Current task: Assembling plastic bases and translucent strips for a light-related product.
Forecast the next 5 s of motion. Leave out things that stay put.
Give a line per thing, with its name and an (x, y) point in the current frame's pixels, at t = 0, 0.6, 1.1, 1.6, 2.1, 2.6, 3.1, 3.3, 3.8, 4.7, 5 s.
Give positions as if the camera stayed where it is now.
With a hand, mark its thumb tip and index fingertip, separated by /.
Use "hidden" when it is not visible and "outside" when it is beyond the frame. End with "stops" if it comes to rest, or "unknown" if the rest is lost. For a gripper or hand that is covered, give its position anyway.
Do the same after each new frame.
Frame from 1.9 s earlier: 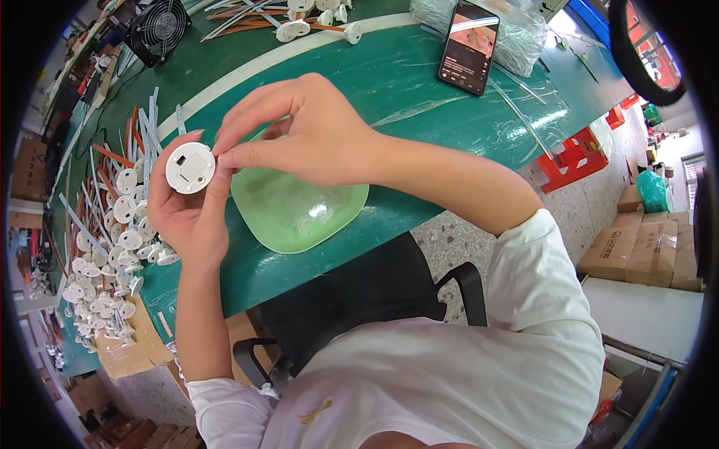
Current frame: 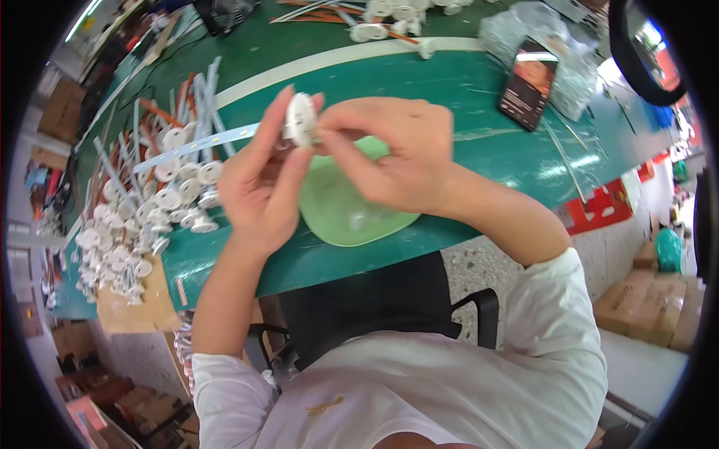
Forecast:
white round base with LED strip: (299, 121) (332, 122) (326, 122) (301, 106) (296, 131) (291, 156) (287, 182) stops
white round base with LED strip: hidden hidden hidden hidden hidden hidden hidden hidden hidden (386, 43) (338, 93)
white round base with LED strip: (425, 48) (425, 48) (425, 48) (425, 48) (411, 49) (397, 49) (384, 51) (395, 43) (383, 46) (400, 45) (407, 45)
small clear plastic piece: (316, 130) (310, 134) (298, 131) hidden hidden hidden hidden hidden hidden hidden hidden
left hand: (308, 146)/(289, 83) (300, 152)/(287, 100) (297, 139)/(293, 94) (277, 120)/(278, 88) (286, 131)/(267, 139) (281, 143)/(256, 146) (296, 122)/(277, 115) (295, 119)/(285, 114) (293, 125)/(283, 124) (293, 128)/(284, 128) (302, 137)/(299, 93)
right hand: (335, 128)/(329, 122) (325, 141)/(325, 136) (328, 145)/(310, 137) (329, 130)/(321, 126) (366, 29)/(362, 12) (387, 28)/(373, 23) (390, 53)/(386, 45) (401, 45)/(402, 37) (399, 56)/(369, 37) (389, 58)/(385, 47) (335, 112)/(348, 94)

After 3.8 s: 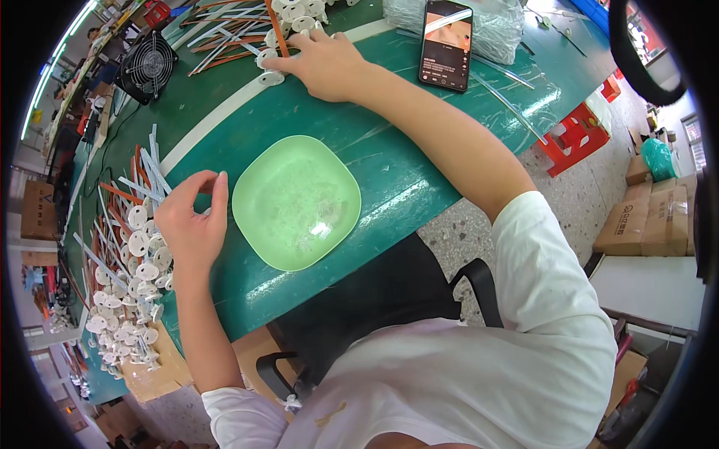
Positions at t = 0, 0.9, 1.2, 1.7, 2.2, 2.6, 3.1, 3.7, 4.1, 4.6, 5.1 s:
white round base with LED strip: hidden (288, 62) (240, 139) (225, 200) (223, 176) (231, 172) (225, 194) (221, 199) (223, 204) (236, 189) (209, 197)
white round base with LED strip: (290, 64) (300, 59) stops
left hand: (223, 176)/(215, 178) (224, 179)/(217, 181) (231, 186)/(210, 152) (239, 195)/(216, 151) (220, 187)/(213, 165) (232, 184)/(220, 158) (244, 195)/(214, 169) (248, 195)/(236, 156) (244, 200)/(239, 167) (249, 184)/(241, 160) (234, 191)/(218, 161)
right hand: (309, 67)/(274, 61) (295, 75)/(288, 66) (246, 156)/(247, 137) (241, 202)/(226, 191) (247, 180)/(244, 166) (252, 173)/(227, 154) (253, 181)/(229, 184) (252, 194)/(220, 200) (245, 194)/(227, 192) (308, 238)/(283, 221) (268, 207)/(267, 202)

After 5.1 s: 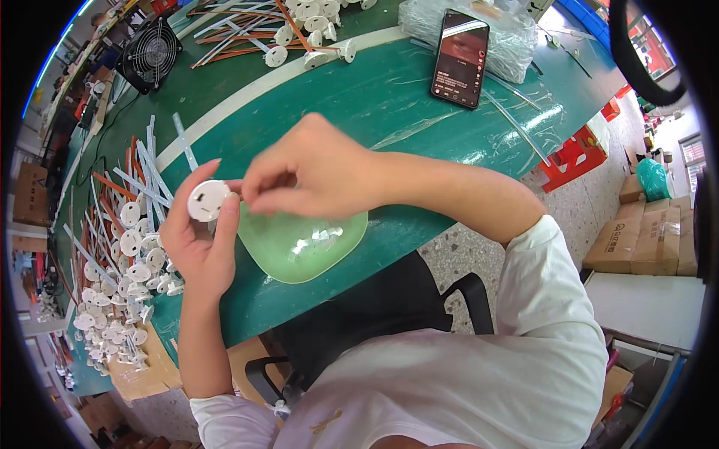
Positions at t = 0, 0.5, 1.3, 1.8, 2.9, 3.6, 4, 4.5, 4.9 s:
white round base with LED strip: (208, 200) (199, 214) (197, 208) (187, 216) (216, 191) (231, 190) (229, 194) (197, 181) (193, 173)
small clear plastic piece: (246, 205) (237, 198) (238, 194) (236, 197) (248, 185) (240, 192) (232, 195) hidden hidden
left hand: (235, 196)/(220, 162) (238, 208)/(213, 173) (234, 199)/(217, 173) (226, 201)/(203, 179) (239, 206)/(216, 150) (242, 210)/(222, 160) (235, 204)/(224, 155) (197, 180)/(196, 146) (195, 178)/(199, 152)
right hand: (271, 216)/(270, 210) (253, 197)/(253, 190) (265, 200)/(259, 196) (256, 201)/(253, 193) (267, 180)/(257, 176) (259, 194)/(250, 192) (253, 209)/(239, 199) (261, 157)/(249, 151) (304, 77)/(296, 63)

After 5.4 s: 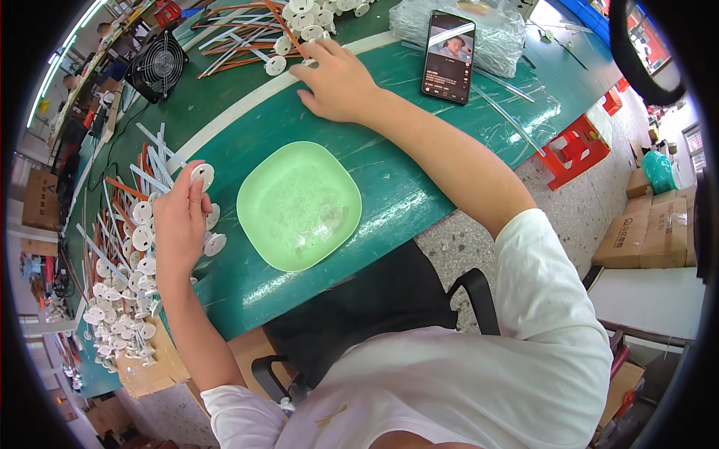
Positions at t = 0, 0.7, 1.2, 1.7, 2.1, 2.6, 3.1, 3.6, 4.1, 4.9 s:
white round base with LED strip: (201, 176) (226, 208) (226, 208) (226, 208) (226, 208) hidden hidden hidden hidden hidden
white round base with LED strip: hidden (330, 48) (292, 82) (249, 180) (232, 187) (240, 192) (235, 183) (221, 183) (240, 187) (228, 189)
small clear plastic piece: hidden hidden hidden hidden hidden hidden hidden hidden (298, 248) (269, 225)
left hand: (201, 181)/(207, 164) (229, 189)/(216, 188) (227, 186)/(217, 169) (260, 206)/(237, 151) (250, 198)/(236, 160) (252, 204)/(252, 166) (253, 205)/(245, 174) (233, 180)/(228, 159) (252, 186)/(248, 166) (242, 188)/(236, 164)
right hand: (308, 89)/(296, 70) (333, 67)/(322, 50) (270, 100)/(287, 64) (253, 199)/(252, 166) (259, 188)/(238, 188) (262, 208)/(241, 213) (263, 202)/(234, 217) (274, 208)/(268, 186) (314, 236)/(312, 235) (286, 218)/(273, 221)

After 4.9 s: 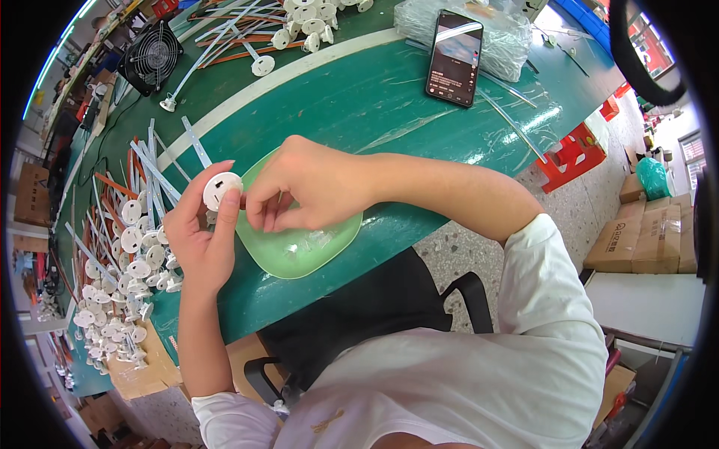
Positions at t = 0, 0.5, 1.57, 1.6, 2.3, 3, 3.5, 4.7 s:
white round base with LED strip: (221, 191) (214, 191) (192, 195) (193, 196) (248, 170) (218, 174) (223, 185) (223, 185)
white round base with LED strip: (169, 103) (169, 103) (169, 103) (169, 103) (169, 103) (169, 103) (159, 96) (225, 175)
small clear plastic piece: (265, 229) (244, 196) (233, 195) (233, 196) (256, 175) hidden hidden hidden
left hand: (236, 190)/(230, 163) (243, 199)/(221, 160) (226, 194)/(200, 162) (224, 193)/(197, 162) (243, 195)/(222, 143) (225, 180)/(213, 149) (225, 189)/(214, 176) (256, 205)/(220, 156)
right hand: (283, 222)/(269, 225) (255, 195)/(251, 189) (256, 197)/(252, 192) (256, 196)/(253, 191) (268, 172)/(259, 172) (251, 175)/(239, 166) (162, 114)/(159, 93) (252, 183)/(228, 176)

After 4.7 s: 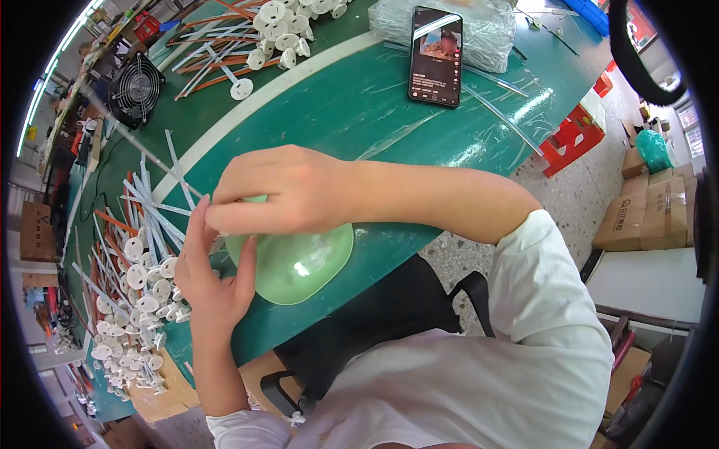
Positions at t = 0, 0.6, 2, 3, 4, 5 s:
white round base with LED strip: (213, 213) (218, 246) (227, 227) (202, 235) (177, 247) (213, 224)
small clear plastic piece: hidden hidden hidden (235, 228) (217, 228) (226, 221)
left hand: (249, 235)/(206, 195) (242, 247)/(230, 208) (239, 223)/(232, 203) (232, 230)/(212, 203) (212, 231)/(183, 211) (227, 231)/(207, 188)
right hand: (240, 218)/(215, 218) (256, 267)/(235, 267) (312, 266)/(306, 273) (248, 230)/(245, 215) (233, 227)/(231, 221) (244, 219)/(232, 221)

